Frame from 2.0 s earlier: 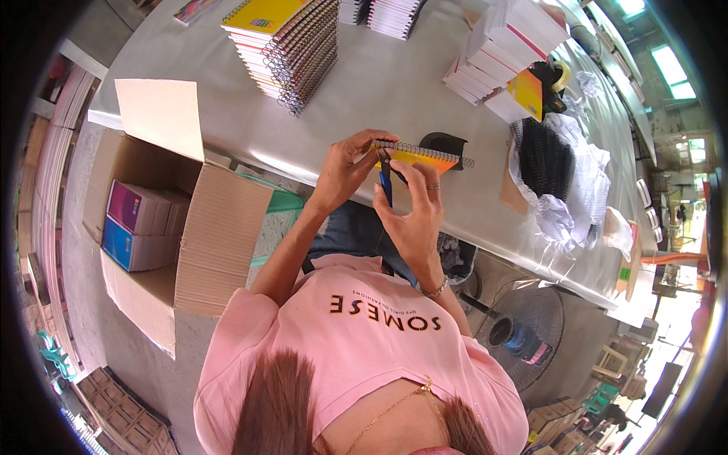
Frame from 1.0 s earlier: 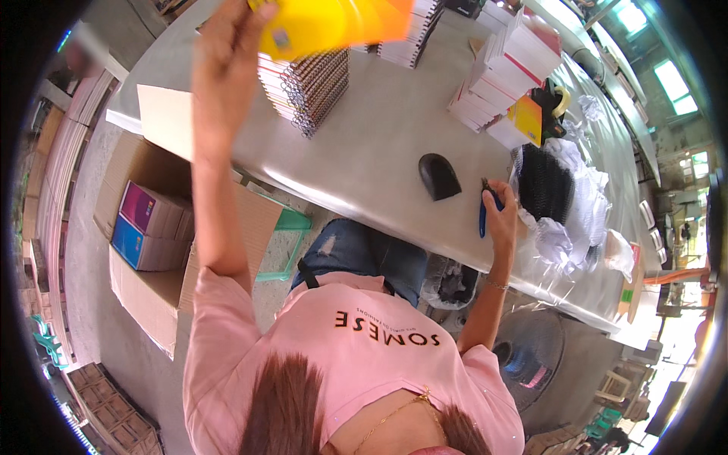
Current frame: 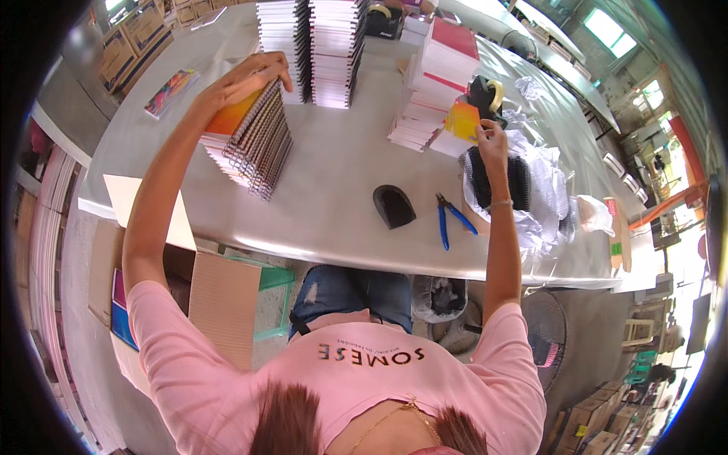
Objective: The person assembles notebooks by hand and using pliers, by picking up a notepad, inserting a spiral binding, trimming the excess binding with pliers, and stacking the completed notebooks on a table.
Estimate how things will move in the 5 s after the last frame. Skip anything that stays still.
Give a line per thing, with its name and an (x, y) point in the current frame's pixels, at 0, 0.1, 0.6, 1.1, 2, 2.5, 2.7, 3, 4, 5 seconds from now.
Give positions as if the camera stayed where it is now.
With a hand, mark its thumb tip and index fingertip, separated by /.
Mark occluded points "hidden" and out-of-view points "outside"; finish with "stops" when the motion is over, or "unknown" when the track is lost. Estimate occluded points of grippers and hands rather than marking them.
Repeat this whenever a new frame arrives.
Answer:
yellow-orange notebook: (462, 121) (468, 121) (437, 152) (331, 213) (334, 213) (333, 213) (334, 212) (334, 211) (337, 213) (346, 219)
black spiral binding coil: hidden hidden hidden hidden (448, 231) (396, 220) (396, 217) (391, 219) (400, 246) (392, 246)
left hand: (291, 71)/(293, 84) (288, 71)/(300, 75) (416, 162)/(411, 126) (328, 215)/(332, 205) (367, 220)/(346, 205) (367, 222)/(349, 206) (368, 222)/(349, 208) (368, 221)/(349, 206) (355, 227)/(330, 197) (363, 233)/(338, 196)
right hand: (479, 129)/(484, 128) (474, 127)/(481, 129) (448, 175)/(452, 168) (493, 208)/(505, 201) (461, 203)/(471, 183) (386, 221)/(385, 209) (387, 220)/(389, 208) (382, 224)/(384, 213) (397, 238)/(393, 210) (410, 231)/(402, 229)

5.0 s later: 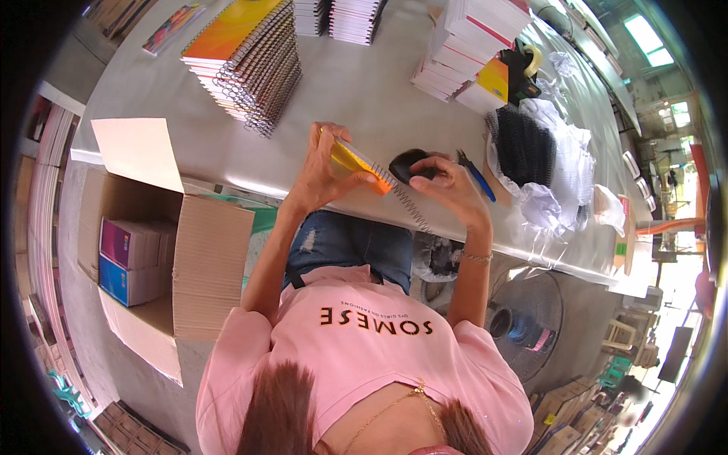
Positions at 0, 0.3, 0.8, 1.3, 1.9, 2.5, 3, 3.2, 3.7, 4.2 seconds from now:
yellow-orange notebook: (355, 164) (358, 166) (361, 168) (366, 175) (374, 181) (374, 181) (392, 172) stops
blue-handled pliers: (470, 169) (470, 169) (470, 169) (470, 169) (470, 169) (470, 169) (466, 174) (488, 183) (360, 192) (357, 194)
black rounded pad: (411, 167) (405, 173) (407, 196) (395, 177) (398, 177) (387, 172) (401, 141) stops
black spiral binding coil: (403, 199) (403, 196) (406, 214) (400, 199) (398, 198) (393, 194) (402, 162) (403, 162) (398, 155) (395, 152)
left hand: (372, 181)/(347, 137) (373, 181)/(342, 127) (374, 188)/(346, 129) (380, 194)/(353, 132) (385, 198)/(362, 138) (387, 198)/(365, 137) (372, 161)/(367, 146) (369, 162)/(365, 153) (358, 165)/(363, 153) (352, 169)/(358, 153)
right hand: (427, 186)/(416, 182) (420, 189)/(415, 181) (422, 207)/(411, 194) (408, 197)/(410, 191) (414, 187)/(407, 180) (403, 189)/(396, 170) (458, 185)/(478, 166) (471, 185)/(492, 169) (360, 217)/(371, 182) (357, 218)/(370, 183)

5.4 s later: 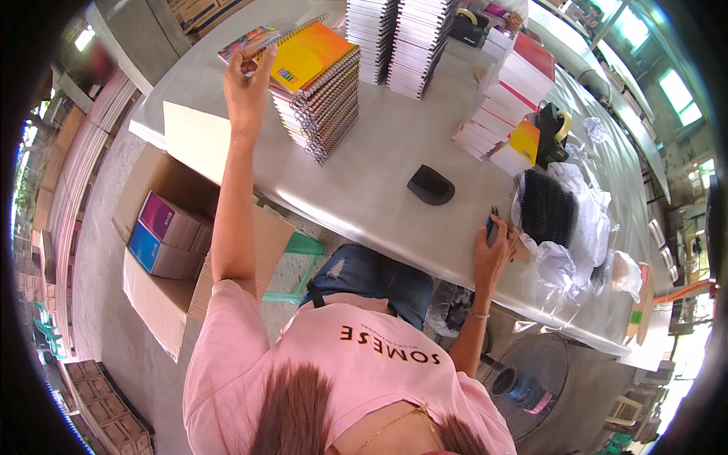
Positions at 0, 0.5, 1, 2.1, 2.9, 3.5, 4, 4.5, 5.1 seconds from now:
yellow-orange notebook: (524, 140) (524, 140) (524, 140) (522, 137) (411, 201) (399, 208) (395, 209) (397, 207) (398, 204)
black spiral binding coil: hidden hidden hidden hidden hidden (572, 245) (453, 241) (452, 239) (449, 234)
left hand: (274, 48)/(267, 51) (304, 51)/(279, 37) (331, 85)/(306, 41) (397, 115)/(393, 51) (408, 200)/(417, 194) (424, 236)/(412, 211) (421, 231)/(410, 213) (421, 231)/(414, 211) (423, 227)/(416, 203)
right hand: (484, 231)/(497, 218) (484, 230)/(497, 218) (483, 230)/(496, 217) (528, 146)/(529, 152) (542, 220)/(549, 225) (572, 239)/(574, 230) (441, 236)/(448, 229) (436, 234)/(438, 225) (438, 228)/(441, 225)

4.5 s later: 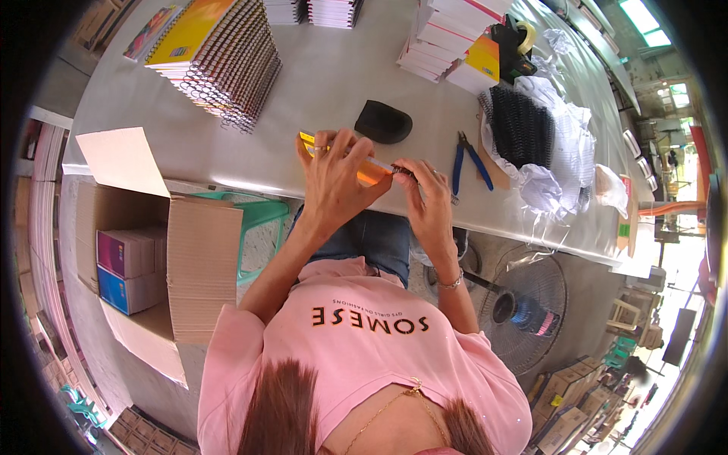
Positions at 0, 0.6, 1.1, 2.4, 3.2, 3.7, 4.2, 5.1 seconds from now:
yellow-orange notebook: (346, 159) (347, 154) (350, 151) (332, 159) (347, 166) (359, 182) (365, 178) (365, 180)
black rounded pad: (383, 122) (383, 122) (383, 122) (389, 160) (381, 173) (375, 178) (405, 165) (379, 167)
black spiral binding coil: (419, 181) (414, 175) (437, 175) (390, 195) (386, 195) (379, 195) (388, 190) (377, 187)
left hand: (381, 177)/(367, 156) (382, 172)/(368, 147) (364, 155)/(341, 124) (353, 176)/(322, 135) (364, 186)/(329, 121) (371, 198)/(343, 135) (372, 191)/(347, 134) (371, 190)/(356, 137)
right hand: (399, 178)/(399, 167) (401, 171)/(403, 167) (400, 161)/(404, 156) (392, 177)/(398, 165) (402, 198)/(399, 185) (395, 202)/(381, 179) (412, 199)/(400, 166) (381, 193)/(376, 157)

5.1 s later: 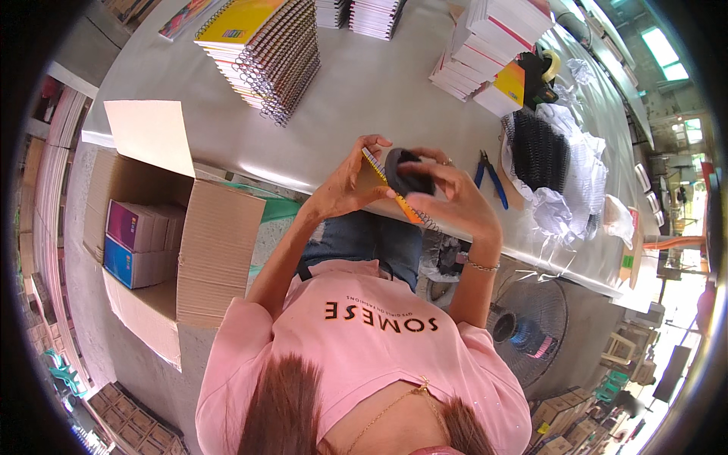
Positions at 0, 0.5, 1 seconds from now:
yellow-orange notebook: (390, 185) (405, 177) (404, 173)
blue-handled pliers: (486, 169) (484, 173) (420, 192)
black rounded pad: (408, 174) (434, 145) (434, 145)
black spiral binding coil: (402, 193) (417, 174) (415, 164)
left hand: (395, 196)/(387, 144) (389, 167)/(383, 152) (382, 167)/(383, 158)
right hand: (406, 199)/(404, 165) (470, 187)/(493, 170) (408, 214)/(434, 174)

